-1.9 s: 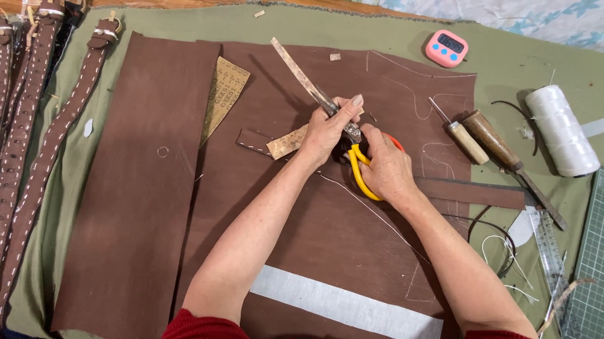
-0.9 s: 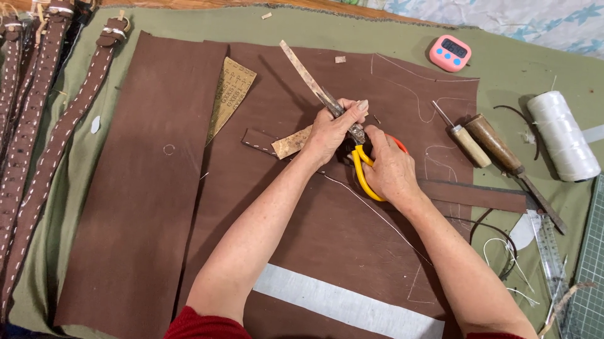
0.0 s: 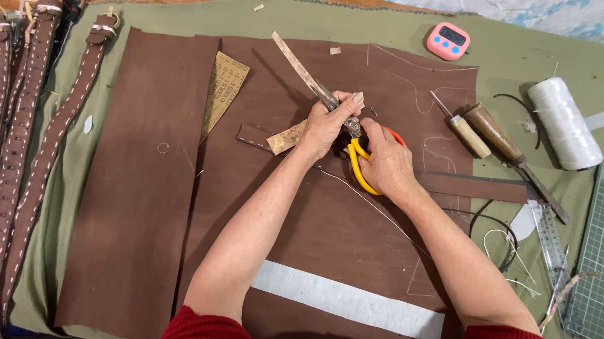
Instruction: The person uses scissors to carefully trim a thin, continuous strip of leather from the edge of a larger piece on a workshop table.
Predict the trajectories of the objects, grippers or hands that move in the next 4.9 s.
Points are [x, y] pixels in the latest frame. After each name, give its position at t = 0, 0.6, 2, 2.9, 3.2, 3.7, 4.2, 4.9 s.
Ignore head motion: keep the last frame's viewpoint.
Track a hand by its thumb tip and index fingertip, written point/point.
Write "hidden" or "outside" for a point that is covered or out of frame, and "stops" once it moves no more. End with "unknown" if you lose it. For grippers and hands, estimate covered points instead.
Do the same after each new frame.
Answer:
scissors with yellow and orange handles: [353, 129] [353, 129] [354, 129] [364, 122] stops
narrow tan leather strip: [308, 78] [307, 78] [312, 80] [326, 62] [328, 62] [326, 63] [332, 63] [333, 63]
left hand: [359, 94]/[355, 100] [360, 94]/[356, 99] [361, 97]/[361, 104] [333, 83]/[338, 77] [337, 84]/[339, 76] [335, 84]/[341, 87] [340, 85]/[344, 91] [341, 88]/[344, 95]
right hand: [359, 159]/[360, 123] [360, 159]/[362, 124] [359, 155]/[364, 125] [355, 143]/[367, 120] [353, 143]/[369, 117] [345, 147]/[370, 119] [348, 144]/[370, 123] [345, 148]/[372, 120]

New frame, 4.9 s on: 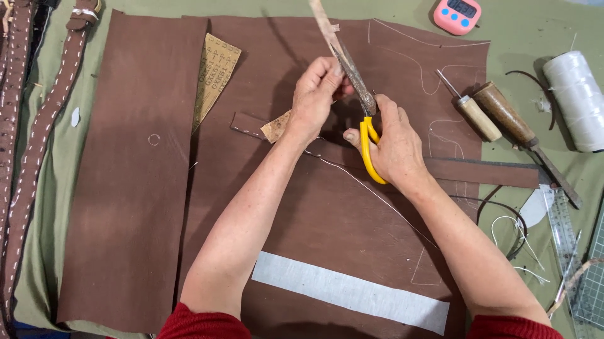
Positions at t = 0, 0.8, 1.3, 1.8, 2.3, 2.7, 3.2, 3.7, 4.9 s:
narrow tan leather strip: [331, 40] [336, 38] [328, 39] [336, 40] [337, 39] [335, 40] [338, 40] [336, 39] [322, 50]
left hand: [341, 68]/[344, 76] [345, 67]/[350, 76] [334, 63]/[337, 67] [340, 66]/[343, 74] [341, 65]/[344, 73] [341, 67]/[342, 75] [345, 66]/[348, 74] [341, 68]/[346, 74] [318, 64]/[326, 66]
right hand: [346, 133]/[374, 102] [357, 124]/[373, 103] [343, 137]/[369, 103] [349, 130]/[373, 102] [355, 126]/[374, 99] [344, 138]/[371, 100] [341, 135]/[373, 96] [351, 127]/[373, 99] [337, 137]/[363, 102]

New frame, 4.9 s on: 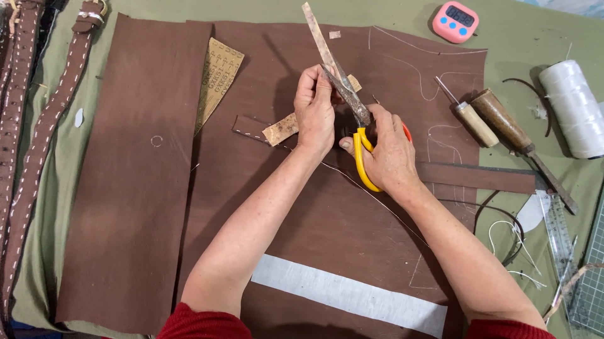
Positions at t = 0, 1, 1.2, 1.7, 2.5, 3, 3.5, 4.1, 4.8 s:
narrow tan leather strip: [327, 57] [328, 55] [327, 56] [331, 58] [333, 56] [336, 59] [337, 58] [321, 69] [316, 69]
left hand: [322, 69]/[330, 72] [327, 68]/[334, 70] [325, 69]/[333, 71] [330, 71]/[339, 74] [331, 71]/[339, 73] [332, 74]/[340, 76] [335, 74]/[343, 76] [315, 66]/[320, 69] [309, 64]/[314, 68]
right hand: [340, 142]/[366, 108] [359, 139]/[370, 111] [347, 138]/[368, 109] [341, 140]/[367, 106] [346, 136]/[369, 107] [339, 141]/[368, 106] [354, 136]/[373, 110] [351, 141]/[365, 118] [343, 144]/[361, 114]

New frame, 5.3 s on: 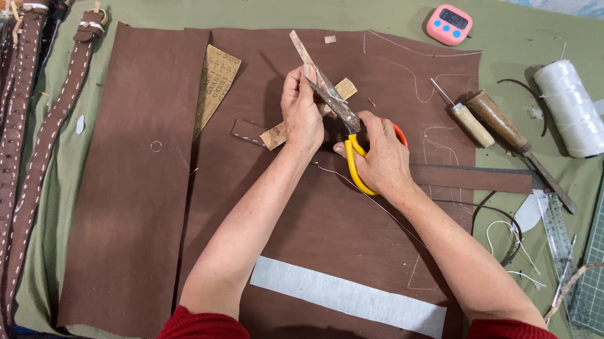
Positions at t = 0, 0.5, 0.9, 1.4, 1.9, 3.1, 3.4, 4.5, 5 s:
narrow tan leather strip: [312, 72] [314, 74] [311, 71] [312, 70] [313, 70] [317, 74] [321, 76] stops
left hand: [304, 68]/[311, 73] [307, 70]/[314, 74] [305, 69]/[312, 70] [304, 70]/[311, 72] [306, 70]/[312, 72] [309, 73]/[316, 75] [312, 75]/[319, 77] [313, 76]/[319, 79] [316, 77]/[322, 83]
right hand: [336, 147]/[356, 116] [335, 147]/[355, 117] [335, 146]/[357, 115] [350, 149]/[359, 117] [346, 145]/[359, 116] [355, 149]/[362, 118] [335, 150]/[358, 115] [352, 147]/[362, 116] [341, 147]/[360, 113]

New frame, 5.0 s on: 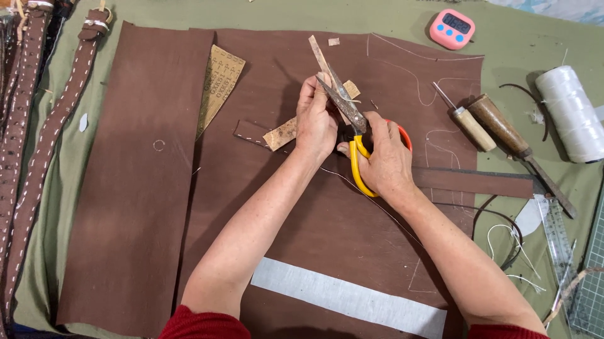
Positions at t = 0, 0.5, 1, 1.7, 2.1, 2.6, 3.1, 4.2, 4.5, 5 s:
narrow tan leather strip: [328, 78] [328, 78] [328, 81] [331, 83] [333, 81] [335, 84] stops
left hand: [320, 77]/[326, 83] [320, 77]/[326, 82] [320, 80]/[326, 86] [322, 81]/[328, 87] [323, 81]/[328, 86] [324, 82]/[330, 90] [329, 80]/[335, 86] stops
right hand: [343, 147]/[363, 113] [365, 148]/[368, 119] [341, 148]/[362, 110] [362, 154]/[366, 117] [358, 147]/[367, 116] [344, 147]/[364, 113] [364, 149]/[372, 115] [363, 152]/[370, 114] [368, 151]/[370, 114] [343, 146]/[366, 113]

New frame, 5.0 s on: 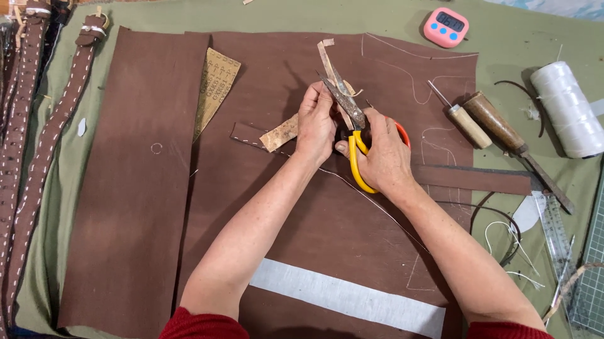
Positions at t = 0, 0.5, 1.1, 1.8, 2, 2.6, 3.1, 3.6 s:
right hand: [339, 145]/[361, 111] [343, 141]/[362, 112] [351, 140]/[368, 113] [345, 141]/[365, 110] [361, 147]/[367, 114] [354, 141]/[363, 110] [336, 141]/[356, 105] [335, 145]/[357, 111]

